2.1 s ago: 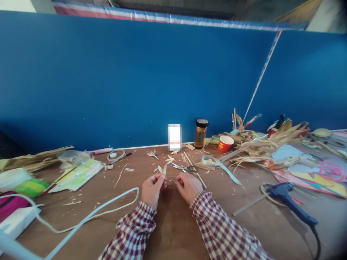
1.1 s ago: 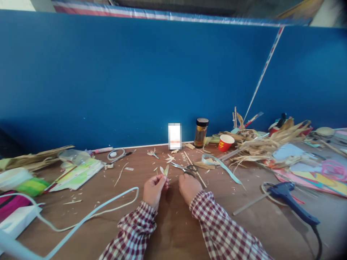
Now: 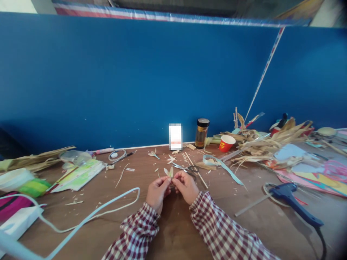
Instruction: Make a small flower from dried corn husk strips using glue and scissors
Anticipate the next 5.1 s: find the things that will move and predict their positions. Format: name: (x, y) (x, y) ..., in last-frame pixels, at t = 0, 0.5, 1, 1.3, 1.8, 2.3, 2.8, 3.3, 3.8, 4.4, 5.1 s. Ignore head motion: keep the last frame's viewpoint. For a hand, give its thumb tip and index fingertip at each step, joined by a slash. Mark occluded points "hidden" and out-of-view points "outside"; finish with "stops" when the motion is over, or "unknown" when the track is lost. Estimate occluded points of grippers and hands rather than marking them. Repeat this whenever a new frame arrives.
small corn husk flower: (170, 174) (169, 174) (168, 173) (169, 175) (171, 176) (172, 176) (167, 174) (166, 175) (171, 175) (173, 175) (174, 180)
right hand: (173, 180)/(175, 179) (173, 179)/(175, 180) (175, 178)/(176, 178) (181, 182)/(179, 182) (177, 179)/(174, 174) (177, 179)/(175, 178) (178, 179)/(178, 179) (183, 182)/(180, 180) (175, 177)/(174, 180) (177, 176)/(176, 179) (204, 204)/(200, 194)

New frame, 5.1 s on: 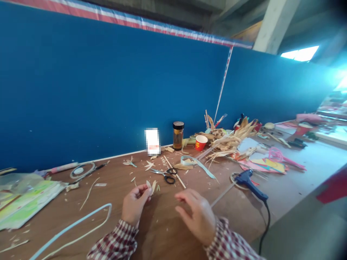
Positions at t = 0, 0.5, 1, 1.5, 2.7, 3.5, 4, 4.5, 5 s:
small corn husk flower: (151, 187) (152, 186) (153, 187) (153, 187) (153, 188) (140, 183) (137, 182) (140, 182) (142, 183)
blue hot glue gun: (246, 178) (247, 180) (251, 175) (254, 170) (276, 154) (182, 171) (166, 179) (163, 185) (162, 187)
left hand: (152, 188)/(150, 185) (152, 188)/(150, 185) (153, 188)/(151, 186) (153, 189)/(152, 186) (153, 190)/(151, 186) (140, 183)/(139, 182) (138, 182)/(137, 182) (139, 182)/(141, 183) (140, 183)/(142, 184)
right hand: (180, 205)/(176, 196) (249, 186)/(250, 180) (257, 183)/(258, 179) (261, 177)/(262, 173) (282, 162)/(283, 163) (183, 180)/(183, 191) (168, 186)/(164, 190) (166, 192)/(161, 195) (165, 195)/(162, 202)

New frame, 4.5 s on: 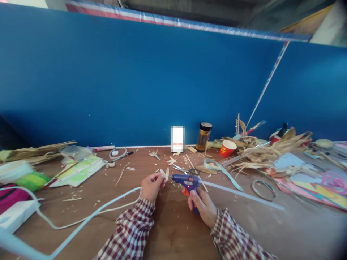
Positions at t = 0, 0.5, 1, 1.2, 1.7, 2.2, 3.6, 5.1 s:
right hand: (192, 190)/(184, 191) (190, 193)/(185, 199) (189, 192)/(186, 201) (189, 192)/(188, 204) (190, 192)/(186, 202) (190, 191)/(187, 203) (189, 192)/(188, 205) (189, 193)/(188, 205)

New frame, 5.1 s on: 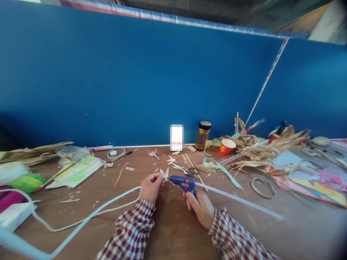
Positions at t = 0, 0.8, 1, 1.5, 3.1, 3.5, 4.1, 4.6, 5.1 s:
small corn husk flower: (165, 174) (166, 175) (166, 175) (164, 173) (164, 174) (166, 175) (170, 178) (172, 182) (172, 183)
blue hot glue gun: (186, 184) (186, 184) (186, 184) (222, 188) (271, 196) stops
tiny corn husk strip: hidden hidden hidden hidden (179, 184) (179, 182) (178, 181) (171, 179) (171, 180)
left hand: (164, 175)/(164, 175) (165, 175)/(166, 177) (165, 175)/(166, 177) (165, 174)/(164, 174) (164, 173)/(163, 173) (165, 174)/(166, 175) (170, 177)/(169, 178) (173, 178)/(173, 180) (173, 179)/(173, 180)
right hand: (189, 192)/(188, 205) (188, 192)/(188, 205) (189, 192)/(188, 206) (223, 198)/(223, 190) (181, 181)/(179, 181) (181, 180)/(180, 180) (181, 180)/(179, 175) (174, 179)/(172, 174) (174, 181)/(172, 175)

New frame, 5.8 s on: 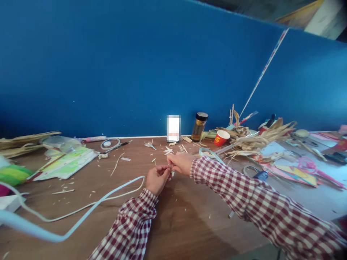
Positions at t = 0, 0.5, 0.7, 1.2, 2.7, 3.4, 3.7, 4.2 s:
left hand: (173, 167)/(173, 169) (177, 172)/(175, 168) (177, 173)/(175, 168) (175, 173)/(173, 168) (173, 170)/(170, 166) stops
right hand: (173, 168)/(171, 164) (173, 167)/(171, 162) (173, 168)/(171, 162) (172, 168)/(172, 164) (175, 171)/(173, 171) (177, 172)/(171, 170) (178, 173)/(171, 170) (176, 175)/(170, 172)

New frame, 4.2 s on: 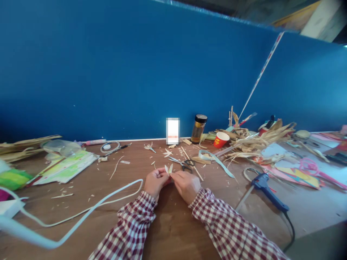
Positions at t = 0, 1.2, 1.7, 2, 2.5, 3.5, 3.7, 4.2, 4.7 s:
left hand: (172, 173)/(169, 169) (179, 179)/(174, 169) (177, 176)/(172, 168) (177, 176)/(173, 168) (177, 176)/(173, 168) (173, 172)/(171, 173) stops
right hand: (175, 178)/(169, 175) (176, 173)/(175, 167) (175, 173)/(174, 166) (177, 172)/(175, 166) (175, 172)/(173, 168) (180, 170)/(179, 170) (176, 174)/(173, 171) (177, 174)/(174, 173) (178, 171)/(177, 174)

